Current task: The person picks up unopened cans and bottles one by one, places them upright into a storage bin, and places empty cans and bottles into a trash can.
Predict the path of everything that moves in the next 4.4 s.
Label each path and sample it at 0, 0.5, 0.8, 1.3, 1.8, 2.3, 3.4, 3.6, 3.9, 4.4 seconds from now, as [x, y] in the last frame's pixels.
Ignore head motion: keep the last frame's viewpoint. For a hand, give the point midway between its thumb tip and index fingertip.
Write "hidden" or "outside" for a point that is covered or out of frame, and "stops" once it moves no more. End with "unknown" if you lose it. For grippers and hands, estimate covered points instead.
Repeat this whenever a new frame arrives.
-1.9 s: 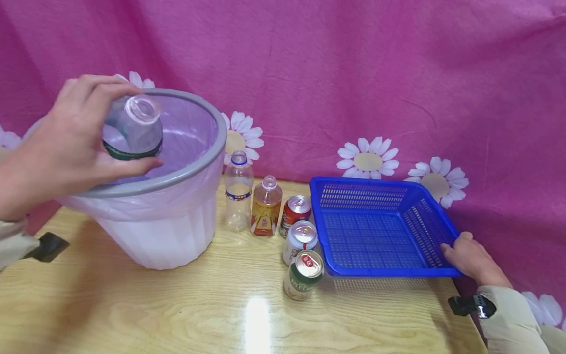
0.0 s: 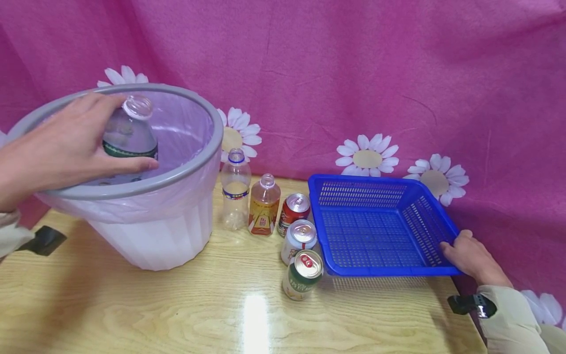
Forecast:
left hand: [157, 133] [154, 130] [153, 130] [153, 125] [155, 117] [177, 105] [236, 111] [250, 118] [268, 131] [282, 151]

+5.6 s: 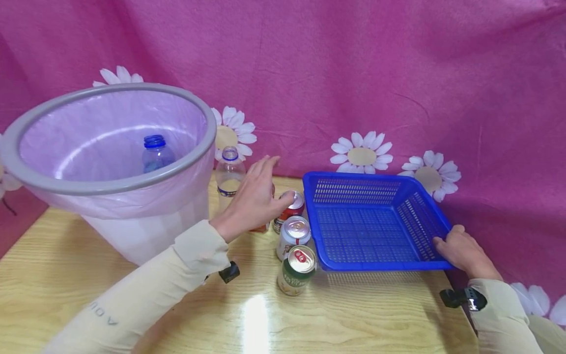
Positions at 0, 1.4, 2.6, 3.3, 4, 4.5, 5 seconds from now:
small plastic bottle with orange and red label: [263, 222] [265, 209] [262, 222] [261, 228] stops
left hand: [289, 174] [281, 176] [280, 194] [280, 200] stops

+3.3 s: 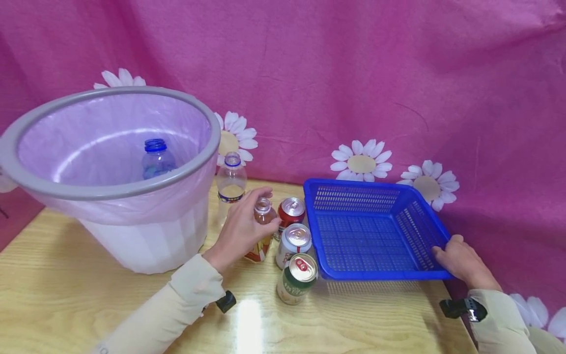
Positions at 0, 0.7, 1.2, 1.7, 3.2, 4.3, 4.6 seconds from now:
small plastic bottle with orange and red label: [260, 232] [259, 231] [259, 231] [260, 231] [262, 231] [263, 221] [263, 217]

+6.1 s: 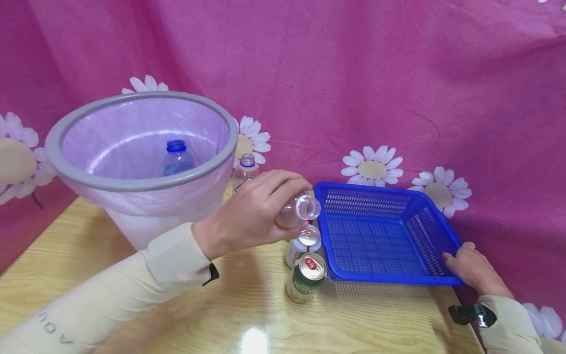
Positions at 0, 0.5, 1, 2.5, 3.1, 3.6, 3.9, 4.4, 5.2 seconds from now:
small plastic bottle with orange and red label: [283, 208] [280, 199] [280, 186] [236, 137] [198, 130] [181, 133] [168, 131] [159, 130] [167, 143]
left hand: [309, 203] [314, 201] [317, 188] [274, 136] [238, 133] [216, 132] [203, 130] [192, 125] [200, 144]

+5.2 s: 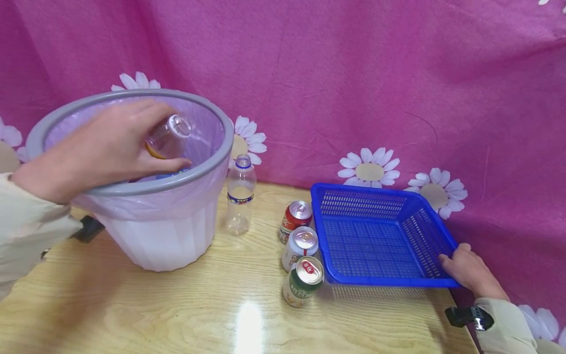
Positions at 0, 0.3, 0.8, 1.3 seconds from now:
small plastic bottle with orange and red label: [158, 144] [159, 145] [157, 145] [159, 169]

